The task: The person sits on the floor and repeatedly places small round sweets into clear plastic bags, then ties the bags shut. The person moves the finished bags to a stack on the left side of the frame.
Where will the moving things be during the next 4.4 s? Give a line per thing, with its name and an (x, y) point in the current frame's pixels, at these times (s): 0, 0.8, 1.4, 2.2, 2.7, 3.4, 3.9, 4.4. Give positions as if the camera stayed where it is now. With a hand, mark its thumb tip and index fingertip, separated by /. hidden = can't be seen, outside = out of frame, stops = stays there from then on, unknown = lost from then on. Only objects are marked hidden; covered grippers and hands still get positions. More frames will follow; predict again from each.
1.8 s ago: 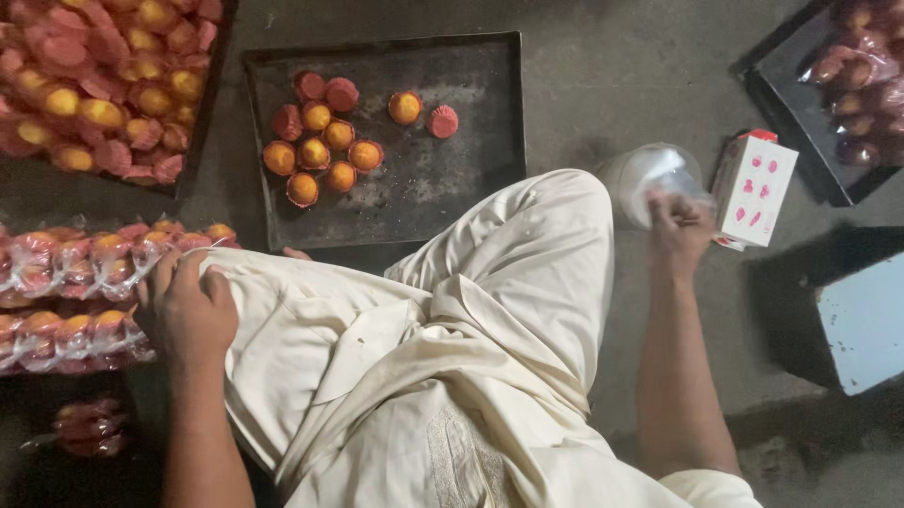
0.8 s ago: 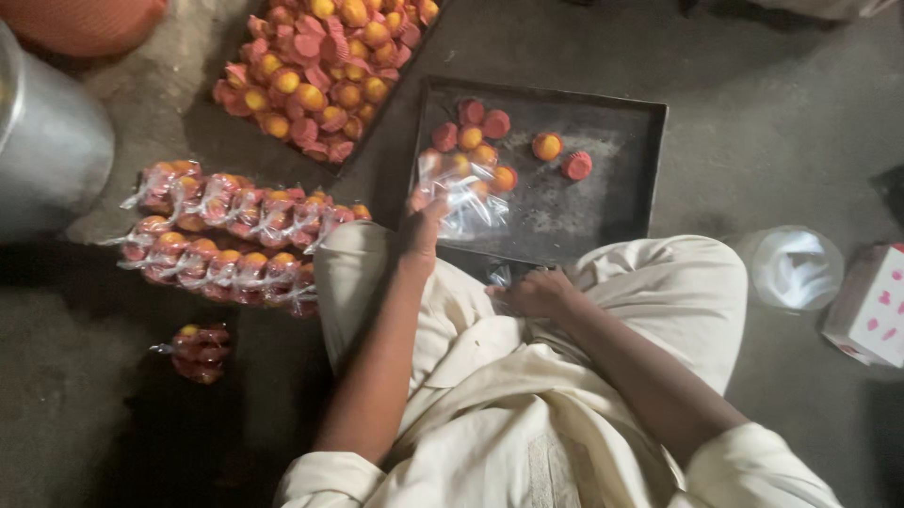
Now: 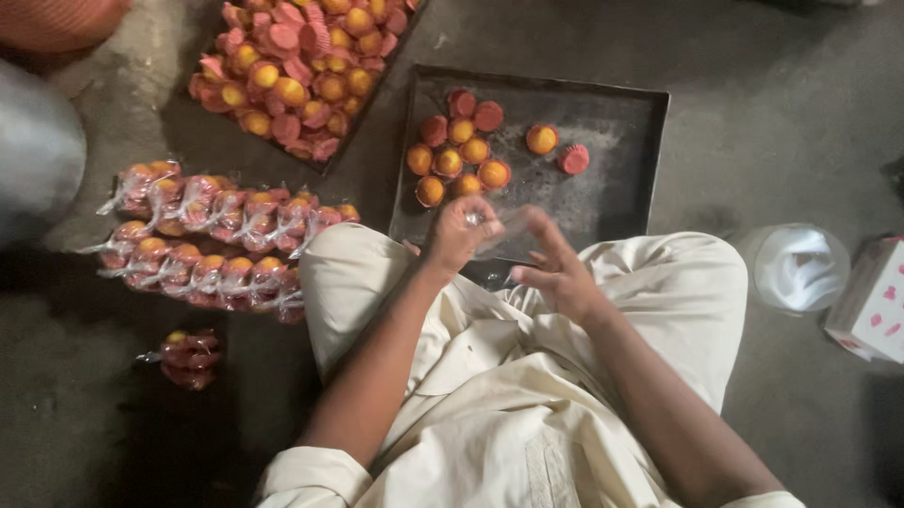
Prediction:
clear plastic bag: (506, 230) (511, 266) (503, 290) (474, 187) (419, 97) (510, 140) (491, 267) (504, 258)
small cake in red paper cup: (434, 130) (434, 130) (434, 130) (434, 130) (465, 160) (515, 209) (509, 278) (507, 290)
small cake in red paper cup: (475, 150) (475, 150) (475, 150) (475, 150) (475, 150) (549, 219) (549, 283) (532, 298)
small cake in red paper cup: (494, 174) (494, 174) (494, 174) (494, 174) (505, 198) (574, 217) (573, 260) (552, 267)
left hand: (501, 223)/(494, 221) (494, 237)/(485, 244) (490, 275)/(465, 280) (461, 169)/(453, 147) (440, 145)/(424, 100) (527, 212)/(532, 186) (525, 328)/(529, 297) (521, 311)/(533, 292)
right hand: (518, 271)/(528, 218) (546, 269)/(557, 254) (545, 300)/(550, 293) (519, 272)/(518, 245) (480, 189)/(481, 157) (562, 222)/(579, 206) (552, 326)/(588, 288) (560, 333)/(573, 296)

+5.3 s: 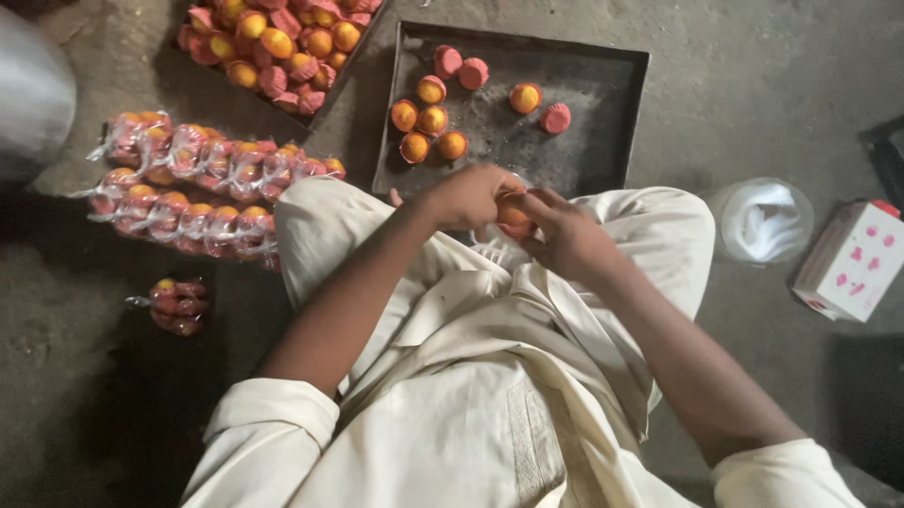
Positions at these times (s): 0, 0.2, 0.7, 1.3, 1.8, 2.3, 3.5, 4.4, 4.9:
clear plastic bag: (497, 243) (539, 246) (524, 188) (381, 39) (387, 49) (410, 63) (616, 232) (649, 227) (549, 276)
small cake in red paper cup: (473, 73) (473, 73) (473, 73) (473, 73) (473, 73) (491, 91) hidden hidden hidden
small cake in red paper cup: (525, 97) (525, 97) (525, 97) (525, 97) (486, 93) (512, 86) hidden hidden hidden
small cake in red paper cup: (555, 119) (555, 119) (555, 119) (554, 97) (543, 85) (531, 72) hidden hidden hidden
left hand: (497, 219)/(519, 207) (548, 208)/(578, 190) (505, 183)/(526, 166) (356, 74)/(357, 30) (363, 79)/(362, 30) (388, 88)/(391, 44) (718, 276)/(719, 270) (653, 269)/(658, 264) (527, 298)/(525, 276)
right hand: (518, 243)/(513, 202) (534, 229)/(525, 209) (522, 221)/(517, 211) (540, 96)/(545, 72) (474, 97)/(484, 64) (496, 91)/(525, 50) (632, 279)/(618, 263) (675, 328)/(684, 314) (570, 300)/(565, 278)

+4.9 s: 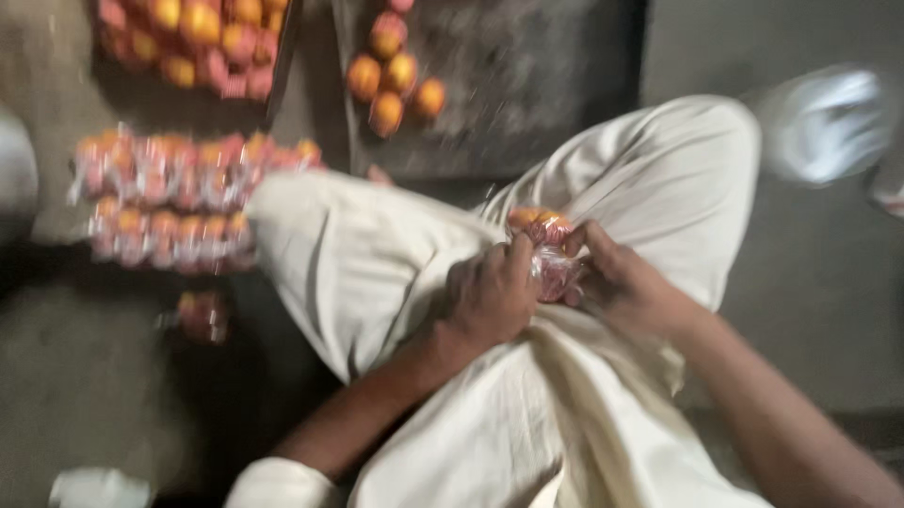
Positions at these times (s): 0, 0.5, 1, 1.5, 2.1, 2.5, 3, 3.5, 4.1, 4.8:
clear plastic bag: (545, 251) (564, 180) (653, 208) (641, 223) (508, 253) (219, 285) (218, 318) (196, 299) stops
left hand: (525, 277)/(520, 251) (549, 239)/(570, 228) (681, 258)/(701, 184) (649, 271)/(687, 200) (509, 259)/(513, 261) (158, 312)/(186, 306) (159, 322)/(170, 315) (176, 238)/(156, 233) (434, 203)/(426, 193) (480, 164)/(475, 152)
right hand: (571, 277)/(561, 256) (571, 261)/(573, 201) (700, 235)/(730, 209) (648, 285)/(644, 243) (543, 279)/(516, 246) (517, 208)/(513, 192) (526, 197)/(528, 184) (488, 197)/(495, 168) (464, 210)/(465, 207) (518, 124)/(526, 92)

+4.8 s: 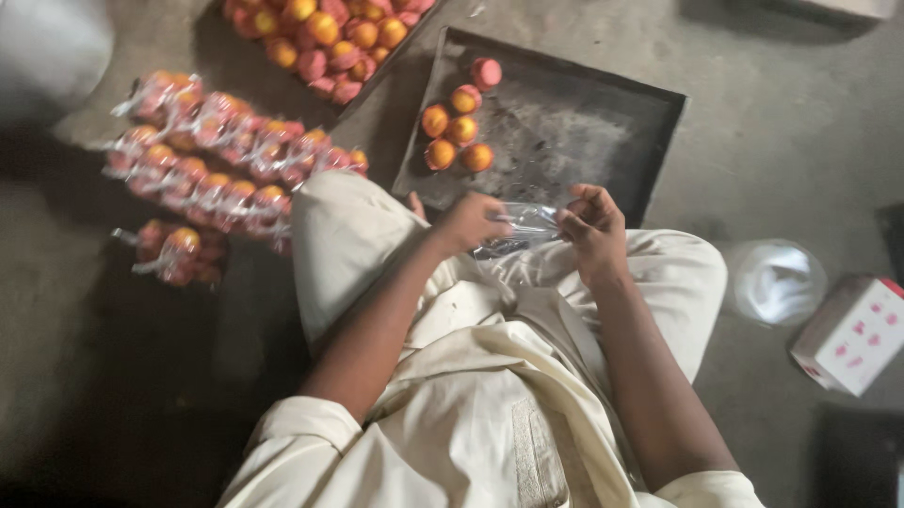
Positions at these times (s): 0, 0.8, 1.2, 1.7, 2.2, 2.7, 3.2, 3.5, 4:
clear plastic bag: (525, 223) (508, 243) (530, 224) (515, 205) (491, 225) (491, 233) (416, 31) (419, 45) (453, 52)
left hand: (510, 231)/(507, 221) (507, 217)/(509, 217) (480, 190)/(479, 181) (471, 166)/(461, 180) (470, 200)/(462, 203) (486, 213)/(504, 189) (431, 67)/(419, 58) (448, 100)/(443, 73) (446, 110)/(443, 79)
right hand: (554, 212)/(567, 192) (525, 244)/(533, 213) (592, 221)/(591, 225) (580, 200)/(586, 196) (526, 246)/(541, 229) (508, 269)/(496, 263) (479, 193)/(476, 160) (461, 157)/(460, 127) (451, 165)/(446, 138)

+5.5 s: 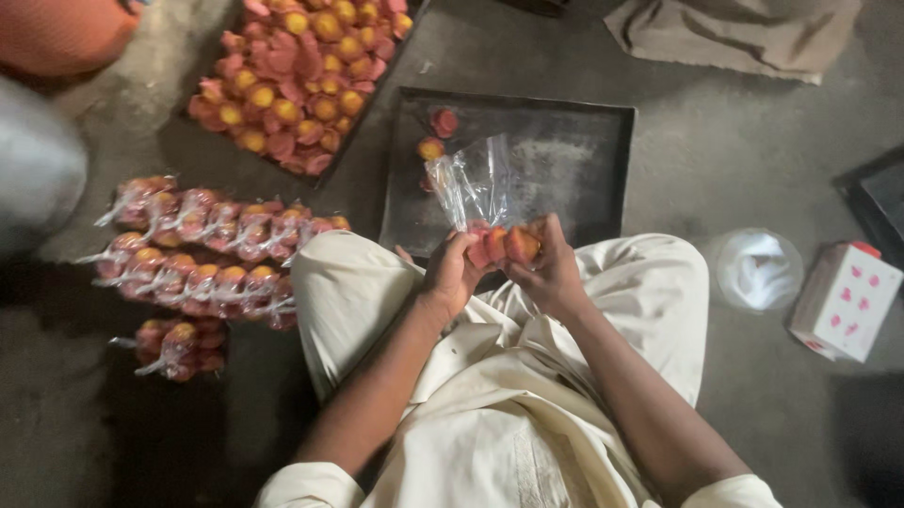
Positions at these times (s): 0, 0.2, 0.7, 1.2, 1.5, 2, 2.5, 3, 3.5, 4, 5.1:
clear plastic bag: (470, 183) (461, 187) (479, 190) (476, 180) (477, 180) (475, 219) (525, 305) (530, 236) (360, 142) (349, 143) (436, 171)
small cake in red paper cup: (444, 123) (444, 123) (444, 123) (444, 123) (444, 123) (444, 123) (444, 123) (444, 123) (444, 123) (444, 123) (545, 163)
small cake in red paper cup: (431, 148) (431, 148) (431, 148) (431, 148) (431, 148) (431, 148) (431, 148) (431, 148) (431, 160) hidden (542, 190)
small cake in red paper cup: (429, 179) (429, 179) (429, 179) (429, 179) (429, 179) (429, 179) (429, 179) (429, 179) (429, 179) (432, 187) (516, 194)
small cake in red paper cup: (477, 250) (472, 249) (484, 252) (478, 241) (483, 243) (550, 243) hidden hidden hidden hidden hidden
small cake in red paper cup: (523, 244) (529, 243) (541, 251) (538, 233) (522, 230) (591, 223) hidden hidden hidden hidden hidden
small cake in red paper cup: (497, 246) (504, 247) (516, 253) (502, 241) (503, 240) (570, 232) hidden hidden hidden hidden hidden
left hand: (469, 235)/(481, 225) (464, 240)/(477, 227) (477, 244)/(487, 230) (488, 238)/(492, 221) (489, 236)/(494, 221) (448, 238)/(447, 237) (522, 274)/(546, 252) (508, 250)/(532, 228) (346, 163)/(346, 129) (334, 166)/(326, 128) (420, 182)/(434, 153)
right hand: (514, 261)/(535, 232) (514, 262)/(533, 233) (529, 270)/(551, 242) (520, 251)/(540, 233) (501, 260)/(534, 215) (559, 250)/(591, 208) (526, 279)/(525, 269) (505, 271)/(496, 262) (429, 169)/(403, 160) (424, 200)/(422, 169) (519, 184)/(551, 147)

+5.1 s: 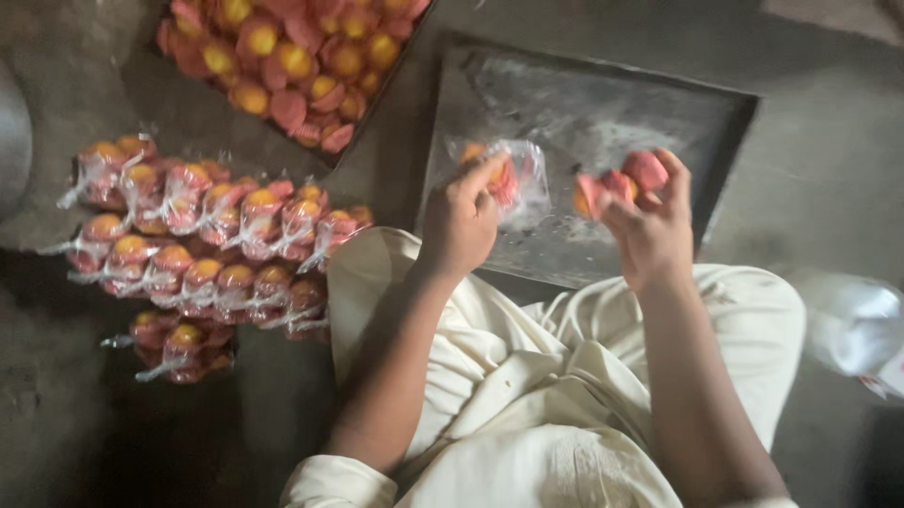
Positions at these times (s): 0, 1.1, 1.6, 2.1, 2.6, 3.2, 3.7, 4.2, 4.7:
clear plastic bag: (504, 179) (716, 381) (737, 390) (718, 351) (653, 364) (621, 351) (748, 399) (721, 392) (704, 430)
left hand: (481, 192)/(503, 154) (860, 481)/(865, 476) outside (781, 463)/(779, 446) (625, 371)/(633, 346) (598, 390)/(613, 387) (773, 443)/(796, 390) (728, 440)/(784, 393) (722, 481)/(745, 486)
right hand: (606, 199)/(654, 148) (710, 402)/(722, 371) (716, 432)/(715, 402) (741, 490)/(739, 485) (665, 398)/(676, 378) (667, 442)/(682, 383) (784, 420)/(804, 398) (722, 444)/(736, 416) (734, 499)/(713, 461)

